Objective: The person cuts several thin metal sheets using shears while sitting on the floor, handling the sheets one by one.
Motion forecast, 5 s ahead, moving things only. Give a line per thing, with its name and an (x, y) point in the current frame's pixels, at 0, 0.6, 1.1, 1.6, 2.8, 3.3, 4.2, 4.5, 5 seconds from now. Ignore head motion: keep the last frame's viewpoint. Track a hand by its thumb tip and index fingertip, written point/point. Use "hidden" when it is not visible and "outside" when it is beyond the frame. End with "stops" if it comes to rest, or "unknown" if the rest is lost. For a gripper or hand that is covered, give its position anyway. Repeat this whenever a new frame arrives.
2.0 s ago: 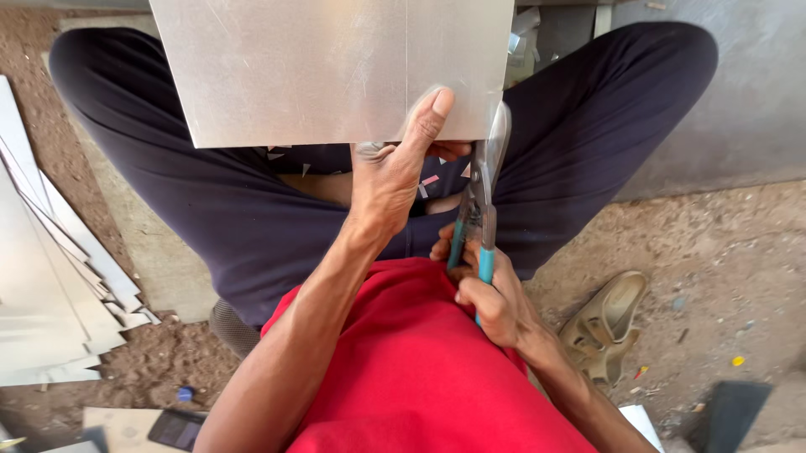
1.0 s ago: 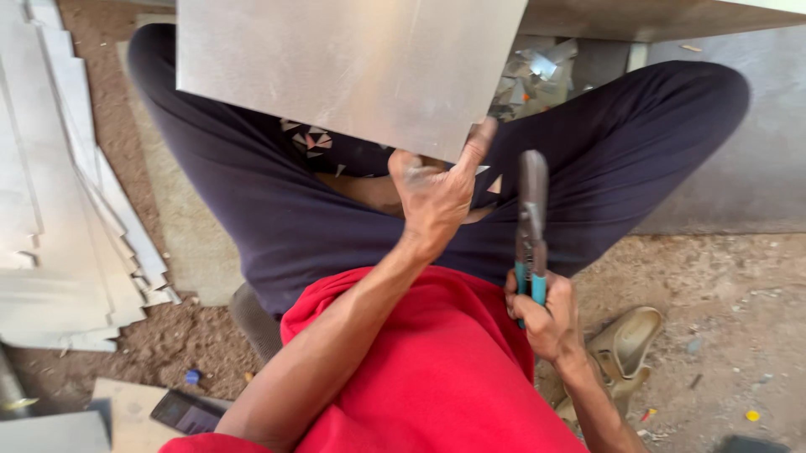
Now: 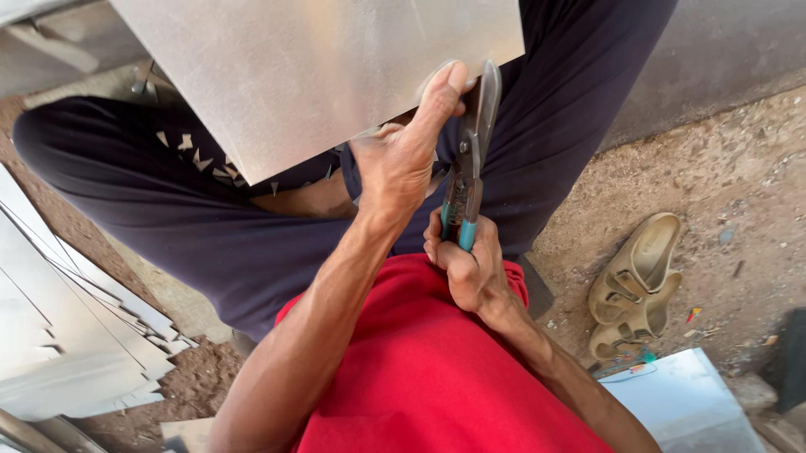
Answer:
metal shears with teal handles: (470, 164) (387, 161) (375, 149) (536, 179) (382, 189) (470, 167) (287, 206) (412, 127) (385, 148)
thin metal sheet: (321, 69) (130, 79) (138, 68) (256, 48) (316, 60) outside outside stops
left hand: (452, 90)/(446, 73) (250, 179)/(206, 136) (251, 172)/(205, 129) (345, 143)/(327, 145) (289, 164)/(260, 154) outside/(260, 22) outside (33, 85)/outside outside
right hand: (446, 245)/(432, 236) (453, 236)/(410, 205) (440, 208)/(423, 195) (567, 251)/(542, 230) (429, 267)/(410, 241) (493, 228)/(487, 227) (339, 255)/(335, 256) (438, 202)/(421, 196) (409, 207)/(397, 207)

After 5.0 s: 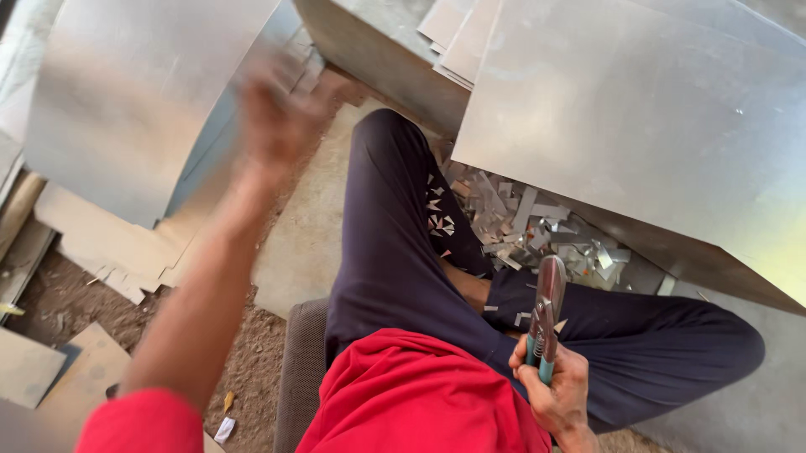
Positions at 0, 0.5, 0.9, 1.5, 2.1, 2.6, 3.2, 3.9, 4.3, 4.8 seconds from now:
metal shears with teal handles: (545, 317) (540, 326) (513, 309) (510, 317) (559, 348) (558, 352) (567, 328) (555, 306) (554, 291) (563, 326)
thin metal sheet: (642, 120) (637, 180) (599, 220) (589, 223) (492, 222) (485, 230) (498, 206) (585, 199) (584, 203) (611, 225)
left hand: (339, 87)/(307, 48) (481, 234)/(483, 228) (488, 237)/(495, 233) (491, 178)/(483, 200) (580, 283)/(576, 276) (570, 291)/(567, 285) (568, 248)/(556, 244) (506, 244)/(489, 205) (506, 245)/(491, 208) (550, 257)/(543, 229)
right hand: (527, 363)/(519, 356) (535, 399)/(514, 369) (497, 380)/(489, 358) (506, 372)/(505, 367) (522, 406)/(517, 352) (520, 396)/(510, 375) (552, 368)/(552, 358) (575, 378)/(546, 341) (583, 358)/(558, 337) (551, 400)/(528, 355)

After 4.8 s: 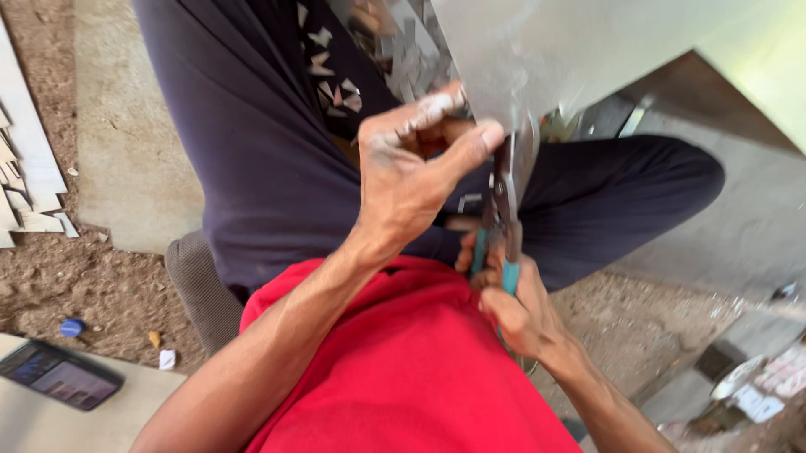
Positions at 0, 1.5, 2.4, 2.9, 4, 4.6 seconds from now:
metal shears with teal handles: (506, 208) (557, 260) (534, 244) (529, 255) (544, 258) (476, 235)
thin metal sheet: (579, 48) (513, 6) (531, 114) (523, 122) (524, 132) (621, 132)
left hand: (490, 133)/(480, 82) (470, 116)/(487, 91) (574, 193)/(568, 185) (569, 200)/(562, 186) (589, 203)/(574, 188) (447, 148)/(452, 123)
right hand: (490, 299)/(465, 245) (501, 305)/(493, 286) (485, 301)/(478, 289) (489, 316)/(479, 293) (497, 324)/(486, 307) (475, 309)/(456, 278)

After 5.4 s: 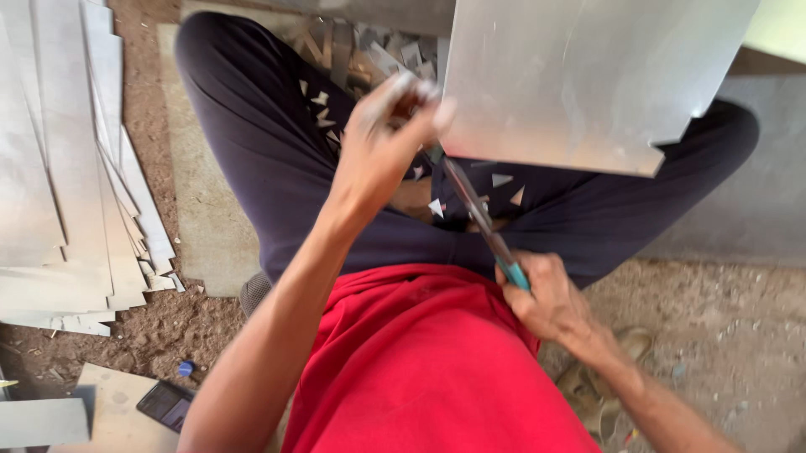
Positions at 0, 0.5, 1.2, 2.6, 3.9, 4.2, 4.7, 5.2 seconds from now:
metal shears with teal handles: (481, 220) (526, 256) (517, 203) (570, 246) (510, 211) (579, 257) (570, 238) (542, 265)
thin metal sheet: (592, 78) outside outside (588, 36) (576, 88) (483, 69) (452, 85) (474, 87)
left hand: (449, 108)/(431, 115) (588, 150)/(592, 149) outside (551, 113)/(532, 175) (459, 16)/(448, 39) (532, 122)/(536, 146) (576, 152)/(578, 152) (462, 108)/(460, 118)
right hand: (512, 285)/(509, 282) (517, 293)/(518, 293) (527, 254)/(519, 256) (579, 307)/(565, 307) (527, 268)/(524, 268) (553, 317)/(534, 285) (543, 309)/(529, 288) (552, 333)/(527, 292)

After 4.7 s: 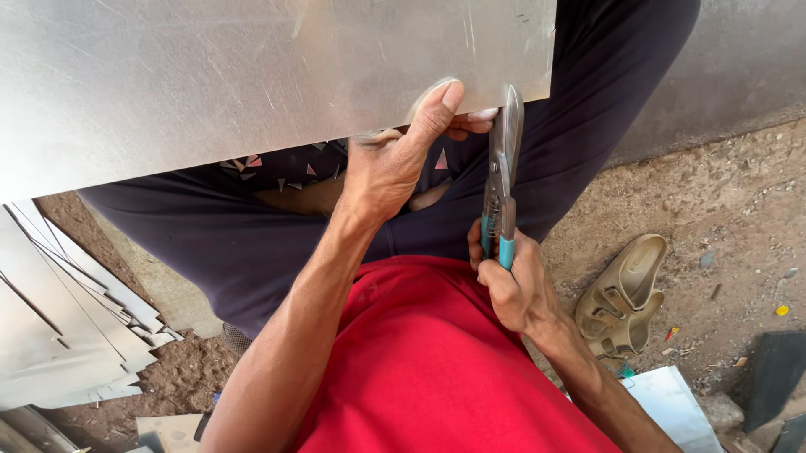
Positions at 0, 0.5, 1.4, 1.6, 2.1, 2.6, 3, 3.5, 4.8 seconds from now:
metal shears with teal handles: (501, 182) (481, 220) (411, 172) (450, 193) (508, 189) (502, 179) (495, 192) (519, 178) (366, 165)
thin metal sheet: (277, 76) (345, 51) (381, 9) (369, 14) (268, 2) (264, 9) outside outside outside
left hand: (446, 100)/(464, 92) (286, 104)/(304, 108) (288, 171)/(274, 144) (289, 163)/(281, 155) (508, 93)/(503, 79) (512, 98)/(505, 87) (452, 107)/(454, 93) (405, 111)/(408, 102) outside
right hand: (489, 269)/(475, 248) (505, 290)/(476, 252) (457, 234)/(451, 225) (487, 247)/(485, 245) (475, 269)/(458, 221) (470, 257)/(458, 222) (509, 248)/(517, 241) (505, 256)/(491, 243) (395, 253)/(378, 239)

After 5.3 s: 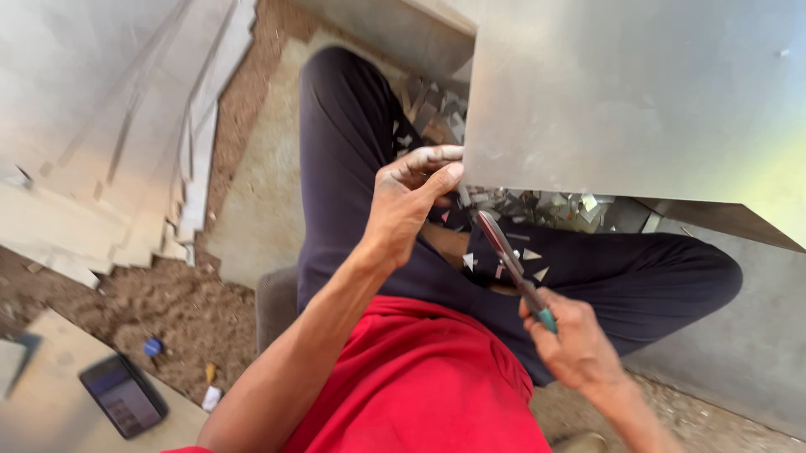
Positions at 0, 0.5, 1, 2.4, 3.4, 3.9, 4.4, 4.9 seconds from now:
metal shears with teal handles: (514, 271) (535, 234) (560, 268) (530, 306) (573, 325) (545, 344) (556, 305) (552, 280)
thin metal sheet: (636, 101) (595, 114) (615, 118) (638, 243) (538, 166) (596, 194) (598, 158) (597, 166)
left hand: (459, 175)/(466, 160) (459, 186)/(433, 171) (509, 54)/(480, 102) (550, 236)/(546, 236) (613, 259)/(601, 254) (568, 184)/(553, 187) (519, 224)/(506, 216) (523, 226)/(488, 210)
right hand: (537, 324)/(531, 313) (581, 288)/(555, 267) (593, 320)/(596, 320) (504, 364)/(493, 352) (537, 377)/(523, 358) (535, 406)/(518, 366) (577, 377)/(542, 329) (576, 355)/(538, 296)

